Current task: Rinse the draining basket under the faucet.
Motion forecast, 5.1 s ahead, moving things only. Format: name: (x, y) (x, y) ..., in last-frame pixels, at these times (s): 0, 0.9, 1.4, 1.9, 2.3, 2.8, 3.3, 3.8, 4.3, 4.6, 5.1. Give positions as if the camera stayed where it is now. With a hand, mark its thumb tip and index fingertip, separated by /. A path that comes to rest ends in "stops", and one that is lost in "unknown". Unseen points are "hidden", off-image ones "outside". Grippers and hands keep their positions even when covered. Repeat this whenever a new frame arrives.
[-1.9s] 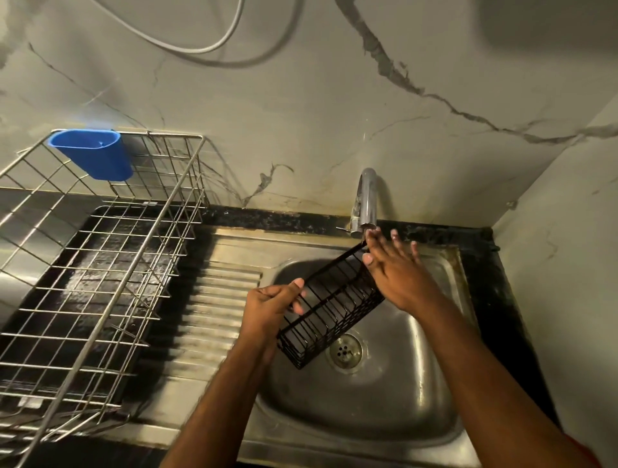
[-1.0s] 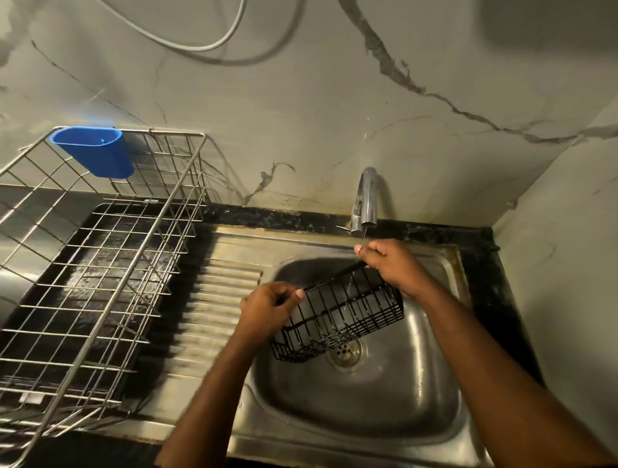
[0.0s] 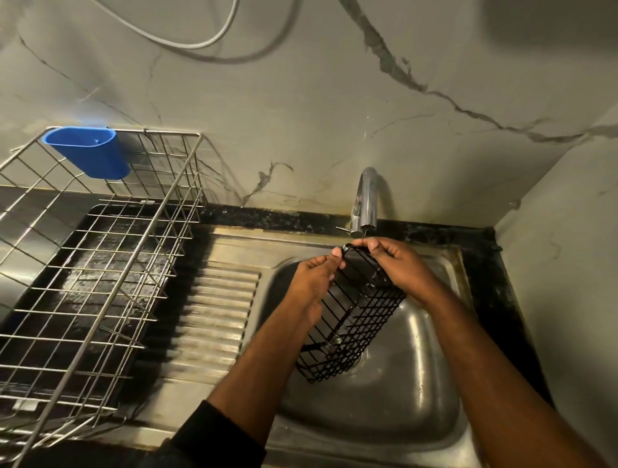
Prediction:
black wire draining basket: (348, 316) (331, 295) (325, 299) (333, 302) (333, 289) (339, 292) (352, 288) (350, 301) (340, 296) (340, 299) (332, 294)
left hand: (342, 251)/(347, 267) (355, 232)/(354, 253) (334, 228)/(340, 249) (335, 242)/(343, 267) (317, 243)/(336, 264) (314, 266)/(326, 289) (318, 270)/(325, 293) (356, 240)/(357, 258) (362, 236)/(359, 254) (356, 235)/(351, 259) (316, 232)/(304, 252)
right hand: (368, 240)/(354, 240) (376, 248)/(363, 239) (375, 255)/(364, 245) (368, 248)/(355, 233) (350, 254)/(339, 234) (373, 239)/(369, 234) (369, 247)/(365, 256) (363, 261)/(372, 278) (384, 263)/(378, 260) (378, 252)/(371, 244) (373, 265)/(376, 248)

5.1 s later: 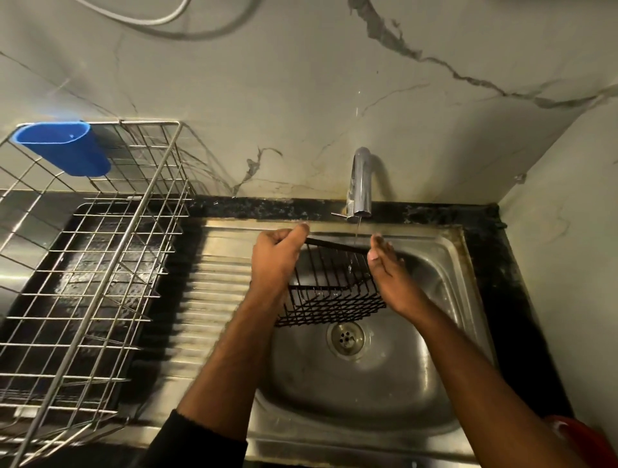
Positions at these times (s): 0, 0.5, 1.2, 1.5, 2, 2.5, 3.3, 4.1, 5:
black wire draining basket: (328, 285) (320, 292) (333, 294) (339, 298) (344, 306) (343, 318) (344, 308) (347, 308) (346, 300)
left hand: (307, 222)/(295, 244) (268, 254)/(263, 270) (288, 233)/(285, 264) (293, 235)/(296, 263) (319, 241)/(327, 261) (323, 248)/(334, 265) (322, 251)/(338, 260) (315, 250)/(333, 259) (315, 249)/(333, 261)
right hand: (370, 252)/(373, 233) (351, 250)/(355, 229) (346, 251)/(346, 244) (368, 230)/(354, 236) (354, 216)/(344, 211) (351, 222)/(338, 227) (349, 214)/(341, 210) (355, 219)/(345, 221) (352, 216)/(339, 222)

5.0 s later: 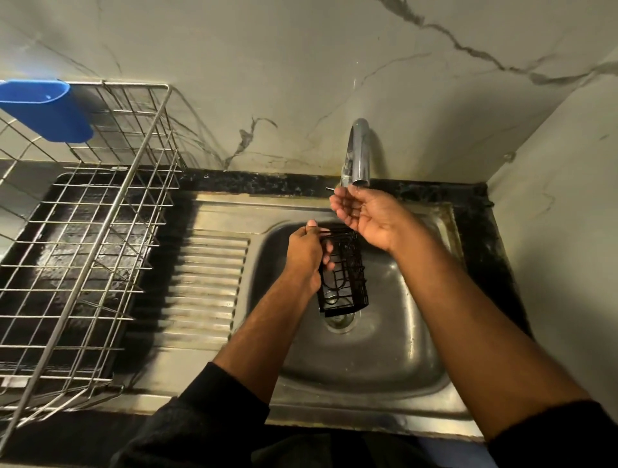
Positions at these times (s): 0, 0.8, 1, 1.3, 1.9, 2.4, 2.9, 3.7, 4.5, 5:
black wire draining basket: (341, 271) (341, 271) (335, 266) (332, 267) (351, 256) (356, 255) (348, 253) (335, 243) (347, 270) (368, 276)
left hand: (311, 221)/(329, 232) (260, 236)/(271, 255) (252, 238)/(266, 255) (247, 246)/(281, 258) (304, 237)/(312, 239) (330, 250)/(333, 242) (317, 252)/(317, 241) (323, 255)/(310, 266) (296, 225)/(301, 247) (312, 245)/(316, 255)
right hand: (350, 188)/(336, 193) (406, 209)/(395, 230) (387, 213)/(380, 232) (371, 210)/(366, 218) (343, 242)/(359, 238) (373, 227)/(360, 222) (380, 205)/(366, 206) (407, 196)/(367, 215) (375, 250)/(376, 245) (402, 264)/(392, 261)

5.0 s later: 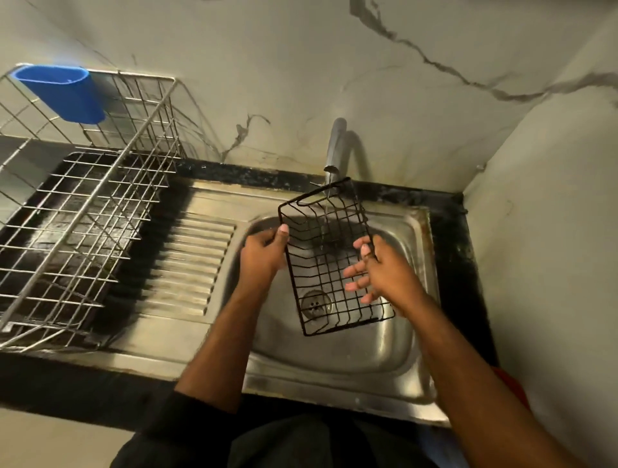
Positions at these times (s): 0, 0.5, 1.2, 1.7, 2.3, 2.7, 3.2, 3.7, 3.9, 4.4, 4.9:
black wire draining basket: (334, 258) (369, 261) (361, 241) (368, 234) (342, 227) (313, 217) (303, 211) (282, 202) (287, 207) (326, 251) (359, 248)
left hand: (286, 225)/(290, 237) (330, 279)/(337, 276) (321, 226)/(327, 219) (324, 226)/(331, 208) (302, 229)/(300, 213) (269, 241)/(277, 226) (286, 246)/(275, 238) (285, 228)/(270, 219) (277, 221)/(264, 212) (285, 219)/(277, 216) (282, 220)/(304, 237)
right hand: (365, 246)/(357, 244) (381, 255)/(375, 251) (372, 261)/(366, 263) (368, 266)/(364, 266) (365, 248)/(366, 239) (344, 234)/(338, 227) (339, 215)/(332, 208) (315, 195)/(312, 185) (319, 193)/(317, 187) (359, 220)/(354, 225) (390, 216)/(383, 214)

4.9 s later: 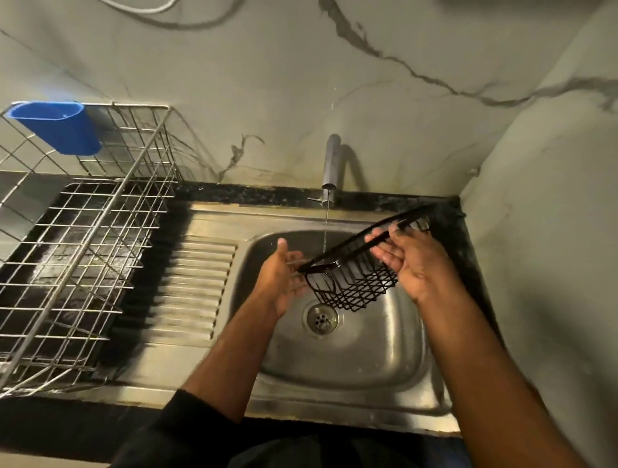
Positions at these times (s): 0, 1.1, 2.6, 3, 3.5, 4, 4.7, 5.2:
black wire draining basket: (363, 262) (410, 176) (272, 245) (262, 250) (247, 267) (291, 267) (324, 256) (323, 254)
left hand: (283, 239)/(307, 254) (326, 221)/(337, 216) (253, 243)/(253, 249) (239, 248)/(236, 258) (216, 230)/(226, 254) (245, 225)/(261, 244) (287, 228)/(293, 238) (281, 231)/(288, 242)
right hand: (391, 228)/(384, 226) (358, 223)/(363, 209) (309, 278)/(299, 276) (300, 284)/(286, 283) (328, 270)/(322, 279) (323, 220)/(320, 221) (313, 200)/(309, 198) (330, 193)/(327, 186)

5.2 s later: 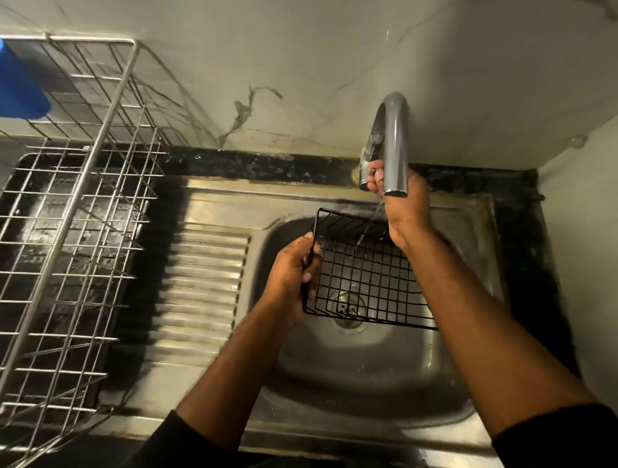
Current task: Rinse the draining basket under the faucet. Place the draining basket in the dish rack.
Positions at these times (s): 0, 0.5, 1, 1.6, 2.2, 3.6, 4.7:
black wire draining basket: (369, 271) (370, 292) (364, 302) (351, 330) (298, 358) outside (37, 244)
left hand: (311, 235)/(323, 254) (303, 251)/(317, 275) (270, 278)/(287, 305) (233, 316)/(257, 339) (133, 299)/(172, 316) outside outside
right hand: (375, 176)/(372, 167) (406, 222)/(405, 209) (435, 284)/(432, 295) (447, 308)/(437, 296) (471, 382)/(467, 358) outside (85, 186)/(72, 186)

